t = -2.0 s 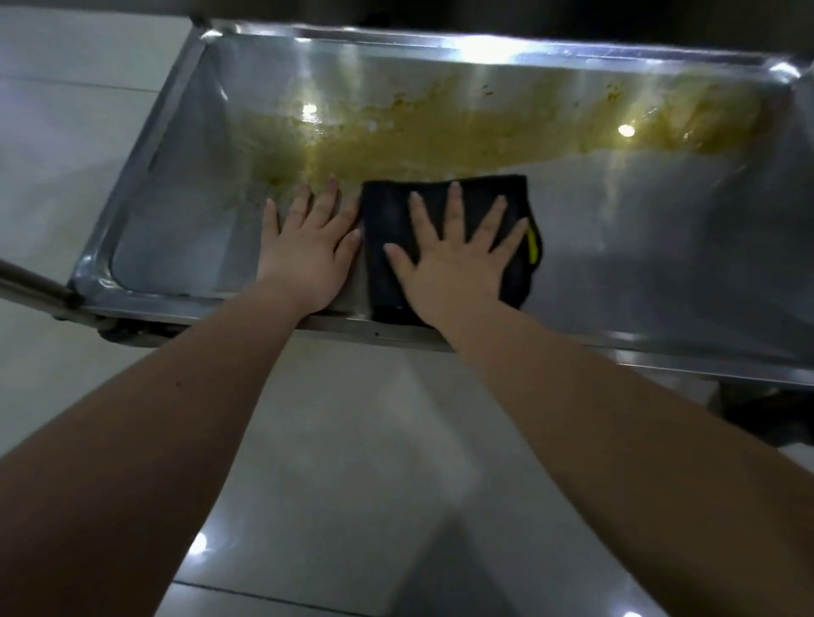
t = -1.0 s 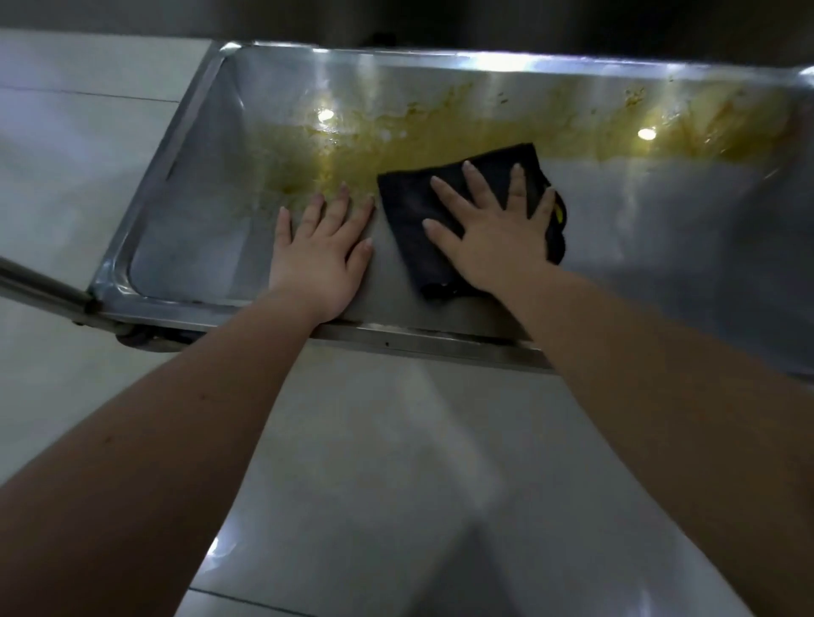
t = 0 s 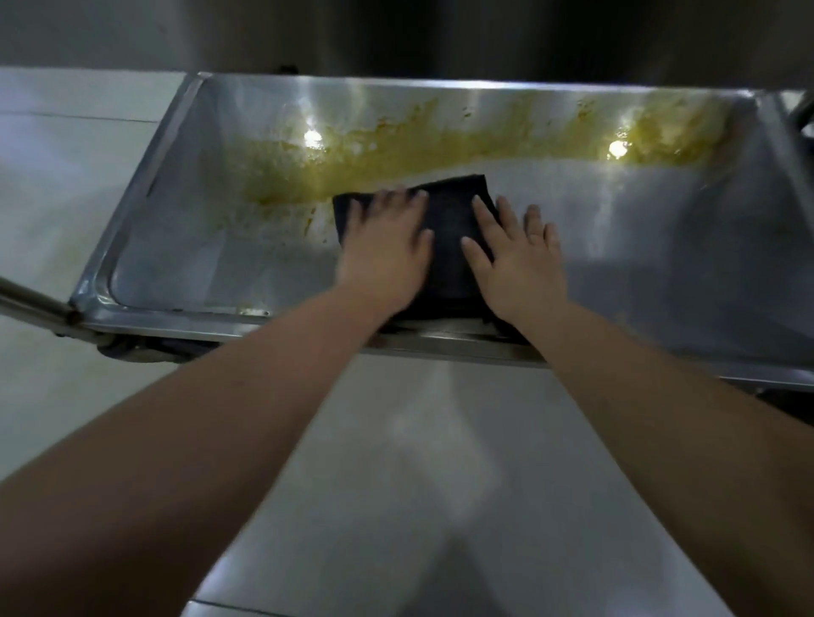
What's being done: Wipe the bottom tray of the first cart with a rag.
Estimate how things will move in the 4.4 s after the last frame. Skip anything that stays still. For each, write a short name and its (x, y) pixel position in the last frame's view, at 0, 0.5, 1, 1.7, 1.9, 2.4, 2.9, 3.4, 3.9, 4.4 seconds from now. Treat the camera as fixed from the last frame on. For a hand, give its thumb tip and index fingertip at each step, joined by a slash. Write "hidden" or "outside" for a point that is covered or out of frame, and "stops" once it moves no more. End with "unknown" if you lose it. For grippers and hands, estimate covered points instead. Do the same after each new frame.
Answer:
dark rag with yellow underside: (420, 248) (296, 224) (301, 218) (338, 276) (323, 266) (342, 286) (443, 292) (337, 292) (328, 279) (267, 279)
left hand: (422, 227)/(415, 187) (348, 218)/(334, 181) (354, 212)/(341, 173) (396, 273)/(384, 222) (376, 275)/(365, 220) (407, 295)/(392, 238) (515, 312)/(497, 247) (412, 309)/(387, 242) (402, 290)/(377, 229) (320, 291)/(303, 231)
right hand: (470, 237)/(485, 198) (452, 253)/(464, 209) (455, 251)/(465, 209) (415, 224)/(431, 185) (419, 222)/(431, 185) (422, 227)/(432, 190) (524, 282)/(529, 237) (515, 286)/(522, 238) (523, 285)/(526, 240) (355, 250)/(361, 208)

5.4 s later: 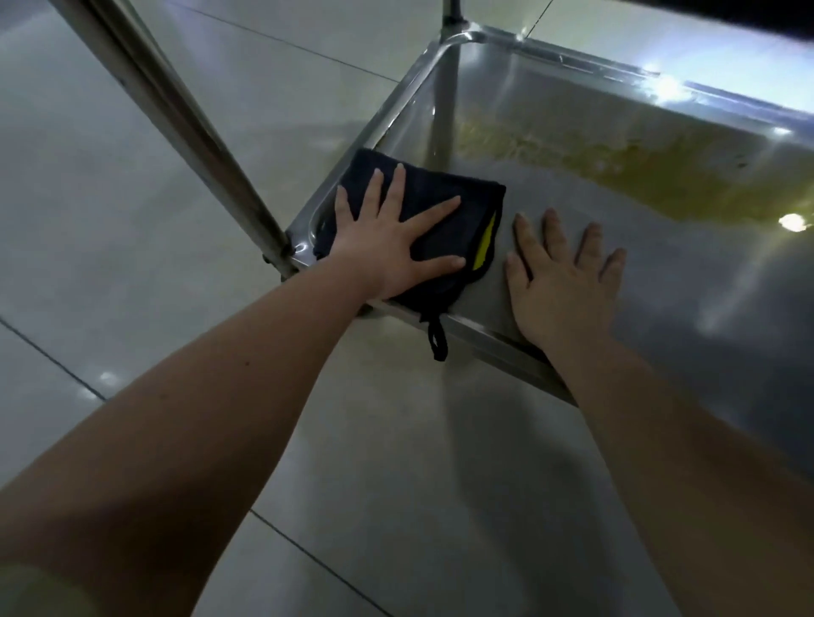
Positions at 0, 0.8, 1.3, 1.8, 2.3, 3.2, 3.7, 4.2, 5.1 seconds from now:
dark rag with yellow underside: (411, 232) (405, 219) (407, 220) (444, 163) (432, 220) (520, 196) (658, 240) (725, 269) (738, 361)
left hand: (459, 255)/(451, 191) (456, 244)/(452, 181) (447, 255)/(449, 191) (491, 192)/(486, 134) (476, 250)/(474, 187) (576, 227)/(554, 170) (731, 282)/(712, 215) (807, 318)/(785, 247) (779, 333)/(768, 303)
right hand: (512, 253)/(526, 211) (511, 256)/(525, 213) (519, 254)/(533, 212) (519, 249)/(534, 207) (546, 269)/(561, 226) (710, 361)/(710, 300) (716, 359)/(724, 297) outside outside

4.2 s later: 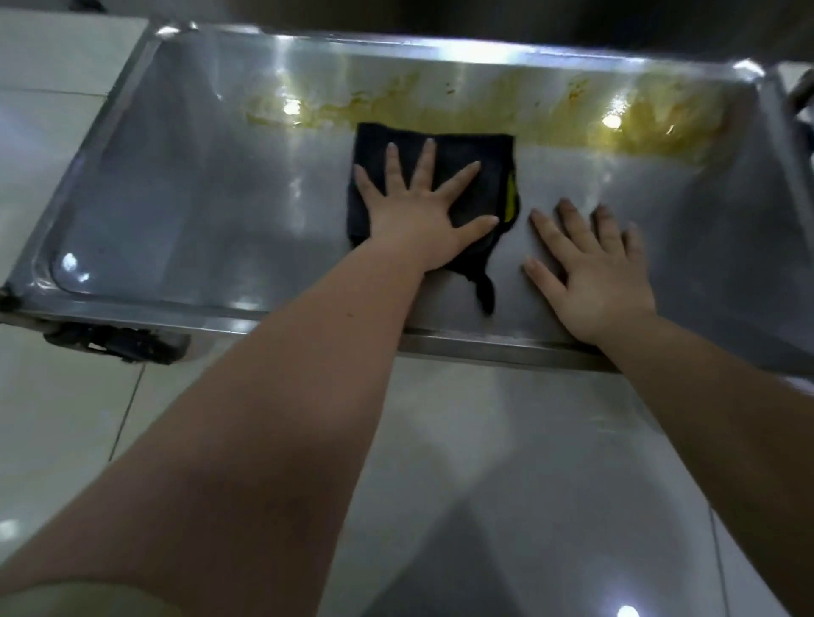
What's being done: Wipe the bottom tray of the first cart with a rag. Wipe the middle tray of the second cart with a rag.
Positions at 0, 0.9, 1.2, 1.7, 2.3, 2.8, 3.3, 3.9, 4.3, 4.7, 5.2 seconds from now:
dark rag with yellow underside: (434, 197) (453, 275) (445, 278) (81, 323) hidden hidden hidden hidden hidden hidden hidden
left hand: (495, 218)/(473, 162) (462, 241)/(459, 217) (394, 221)/(393, 197) outside unknown
right hand: (530, 260)/(542, 210) (533, 214)/(545, 186) (484, 233)/(495, 212) (184, 298)/(200, 283) unknown

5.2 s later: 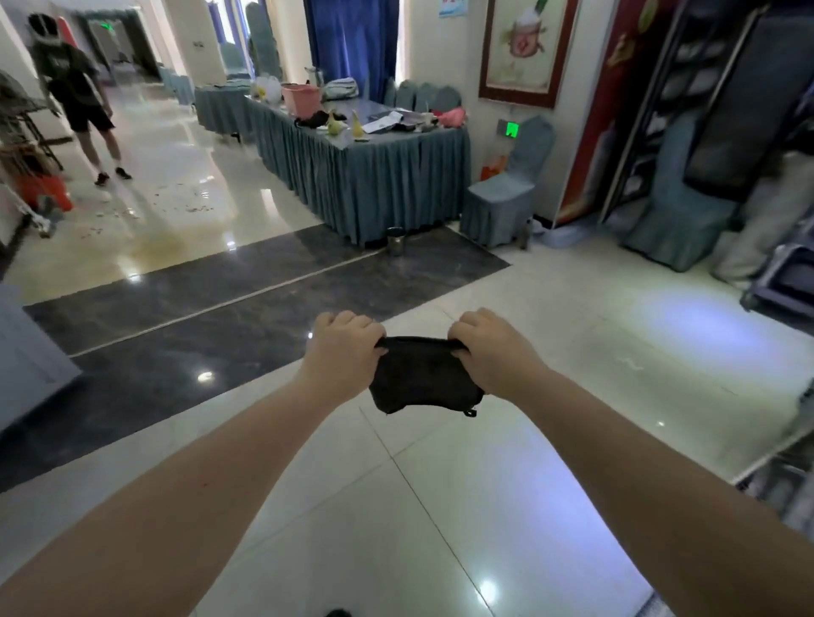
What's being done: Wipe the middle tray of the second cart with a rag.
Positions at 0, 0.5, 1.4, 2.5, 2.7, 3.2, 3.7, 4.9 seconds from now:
dark rag with yellow underside: (425, 374) (570, 321) (730, 375) (737, 584) (743, 604) outside outside outside
left hand: (378, 349)/(374, 345) (544, 297)/(547, 296) (725, 354)/(729, 355) (810, 588)/outside outside outside outside outside
right hand: (456, 342)/(455, 340) (606, 334)/(604, 334) (743, 400)/(744, 400) (754, 569)/(781, 596) (754, 580)/(791, 606) (791, 600)/outside outside outside

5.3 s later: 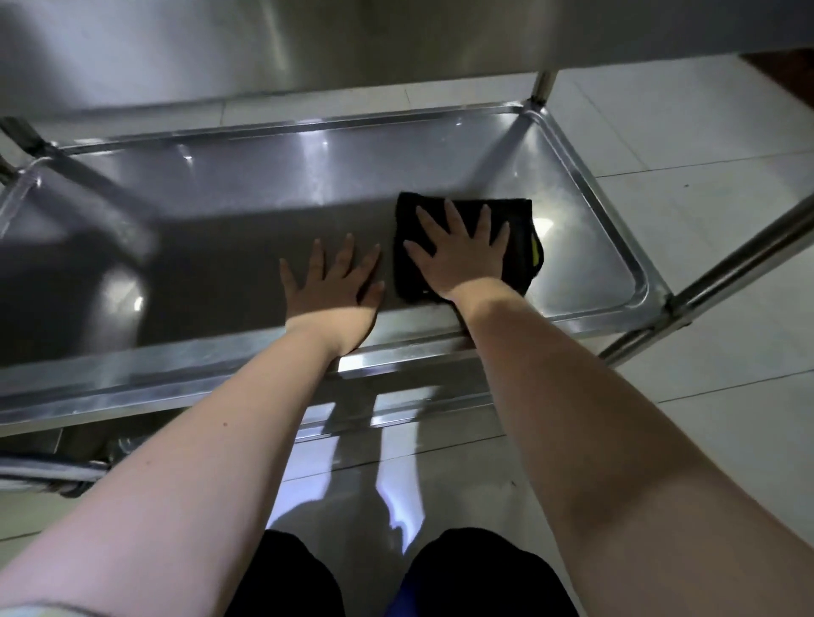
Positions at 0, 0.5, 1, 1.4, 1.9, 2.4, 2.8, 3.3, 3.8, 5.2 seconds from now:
dark rag with yellow underside: (466, 248) (556, 274) (602, 289) (421, 300) (307, 317) (179, 307) (99, 326) (113, 367) (42, 365) (26, 398)
left hand: (379, 280)/(378, 241) (394, 284)/(378, 241) (395, 285)/(383, 244) (305, 255)/(307, 220) (333, 301)/(305, 263) (228, 286)/(220, 247) (170, 301)/(144, 263) (177, 343)/(159, 300) (111, 342)/(91, 299) (118, 372)/(87, 320)
right hand: (406, 245)/(421, 211) (492, 265)/(507, 229) (539, 281)/(555, 246) (360, 297)/(373, 258) (348, 276)/(350, 242) (325, 294)/(331, 253) (327, 293)/(334, 251) (216, 295)/(227, 257) (222, 297)/(232, 257) (320, 305)/(327, 256)

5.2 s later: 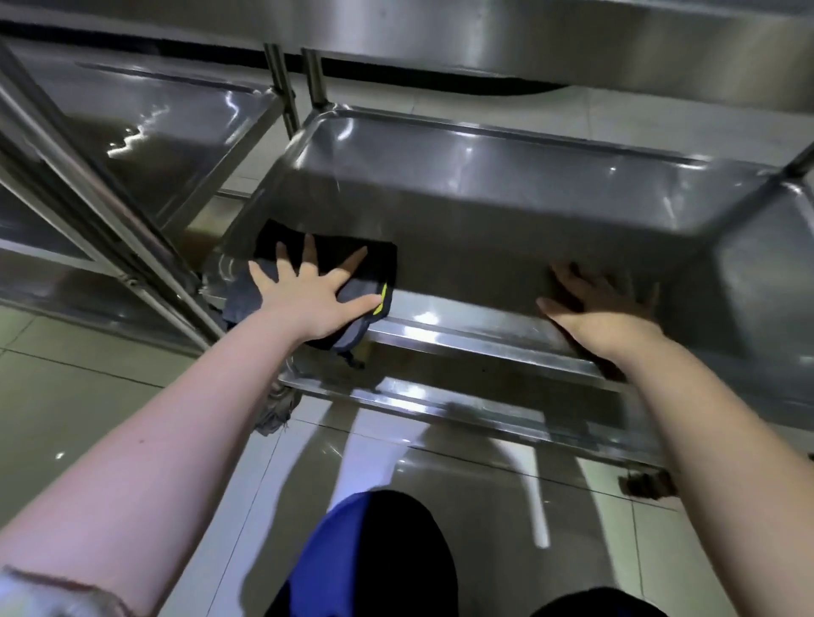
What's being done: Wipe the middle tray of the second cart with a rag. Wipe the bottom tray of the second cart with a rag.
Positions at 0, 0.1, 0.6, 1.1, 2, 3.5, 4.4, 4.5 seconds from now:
dark rag with yellow underside: (313, 288) (358, 290) (313, 271) (414, 285) (513, 316) (627, 419) (582, 400) (626, 401)
left hand: (382, 293)/(362, 244) (427, 300)/(408, 248) (378, 270)/(347, 234) (474, 297)/(449, 248) (482, 266)/(469, 243) (589, 383)/(590, 365) (523, 376)/(528, 351) (524, 377)/(529, 352)
right hand: (538, 298)/(554, 257) (562, 306)/(580, 269) (576, 301)/(585, 268) (578, 304)/(587, 272) (543, 291)/(558, 275) (673, 408)/(695, 385) (555, 395)/(563, 366) (598, 388)/(611, 363)

